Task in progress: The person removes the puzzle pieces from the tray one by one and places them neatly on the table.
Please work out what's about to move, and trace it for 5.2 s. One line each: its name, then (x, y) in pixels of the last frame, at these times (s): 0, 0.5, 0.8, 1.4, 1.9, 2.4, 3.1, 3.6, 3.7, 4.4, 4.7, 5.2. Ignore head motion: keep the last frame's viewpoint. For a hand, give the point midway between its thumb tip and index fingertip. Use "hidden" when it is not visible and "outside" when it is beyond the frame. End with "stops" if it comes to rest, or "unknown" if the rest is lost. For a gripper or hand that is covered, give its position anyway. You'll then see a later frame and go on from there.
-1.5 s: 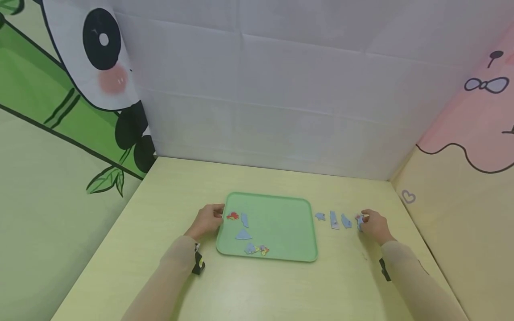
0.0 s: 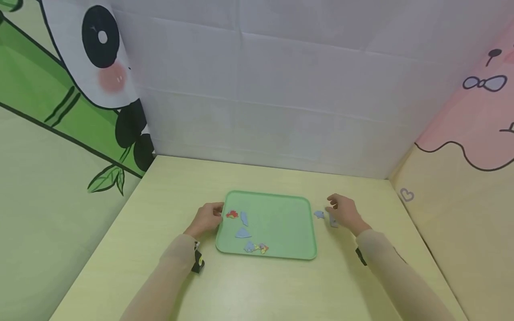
blue puzzle piece with a thin neck and multicolored end: (255, 248) (255, 248) (255, 248) (255, 248) (255, 248) (256, 247) (255, 248) (257, 245) (257, 243) (270, 234) (279, 227) (306, 224)
right hand: (320, 204) (293, 208) (276, 219) (258, 236) (253, 243) (255, 246) (254, 243) (255, 241) (256, 240) (268, 230) (277, 224) (304, 218)

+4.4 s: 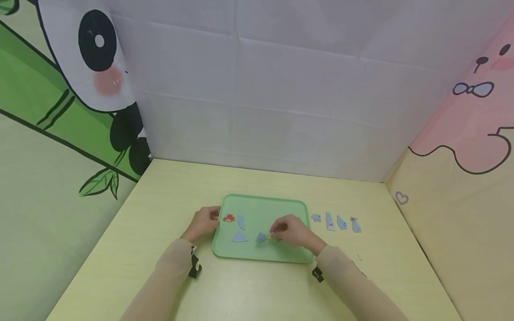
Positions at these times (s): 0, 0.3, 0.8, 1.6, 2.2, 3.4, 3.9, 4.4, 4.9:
blue puzzle piece with a thin neck and multicolored end: (266, 237) (275, 231) (302, 227) (318, 224) (326, 232) (320, 240) stops
right hand: (264, 234) (273, 228) (300, 221) (315, 221) (322, 228) (315, 243) (315, 235) (290, 229) (255, 230)

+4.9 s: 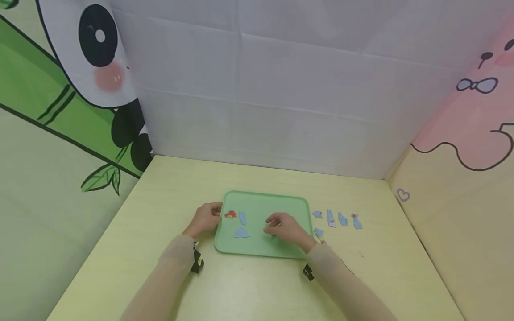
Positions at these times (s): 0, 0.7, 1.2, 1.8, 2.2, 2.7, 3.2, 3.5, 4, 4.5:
triangular blue puzzle piece: (241, 233) (241, 233) (240, 233) (239, 234) (242, 235) (253, 230) (271, 226) (283, 223) (306, 222) (323, 227)
right hand: (258, 226) (234, 230) (234, 231) (233, 230) (237, 231) (249, 224) (266, 221) (278, 219) (301, 218) (319, 223)

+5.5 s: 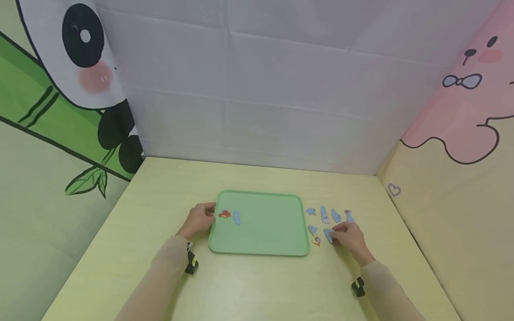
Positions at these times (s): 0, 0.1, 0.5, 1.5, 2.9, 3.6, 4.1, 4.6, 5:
right hand: (324, 231) (324, 232) (325, 233) (319, 224) (238, 215) (227, 216) (227, 218) (228, 217) (237, 213)

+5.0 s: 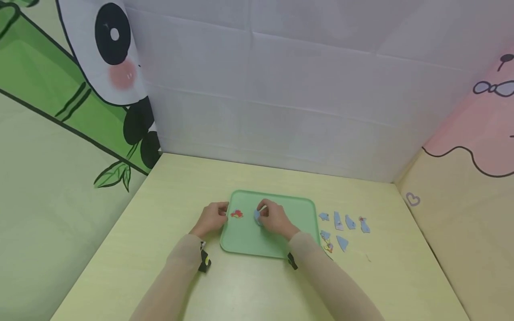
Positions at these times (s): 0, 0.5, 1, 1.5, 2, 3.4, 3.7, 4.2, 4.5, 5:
narrow blue puzzle piece: (257, 217) (283, 207) (299, 209) (319, 213) (342, 218) (357, 241) stops
right hand: (252, 213) (275, 204) (292, 206) (312, 210) (337, 216) (349, 238) (350, 239) (349, 235) (327, 220) (281, 207)

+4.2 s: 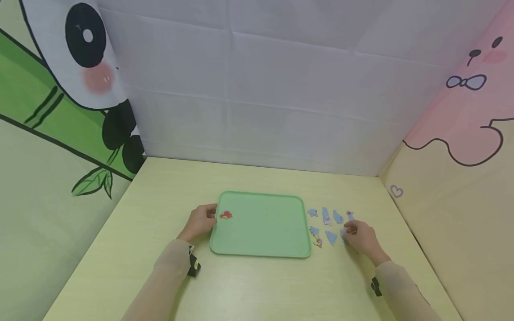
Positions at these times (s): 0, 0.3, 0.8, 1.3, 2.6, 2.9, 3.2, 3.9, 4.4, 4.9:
small red puzzle piece: (226, 215) (226, 215) (226, 215) (226, 215) (227, 215) (229, 215) (230, 215) (256, 206) (285, 203) (307, 207)
right hand: (336, 230) (314, 216) (269, 206) (241, 210) (219, 214) (222, 212) (223, 212) (250, 203) (279, 200) (302, 204)

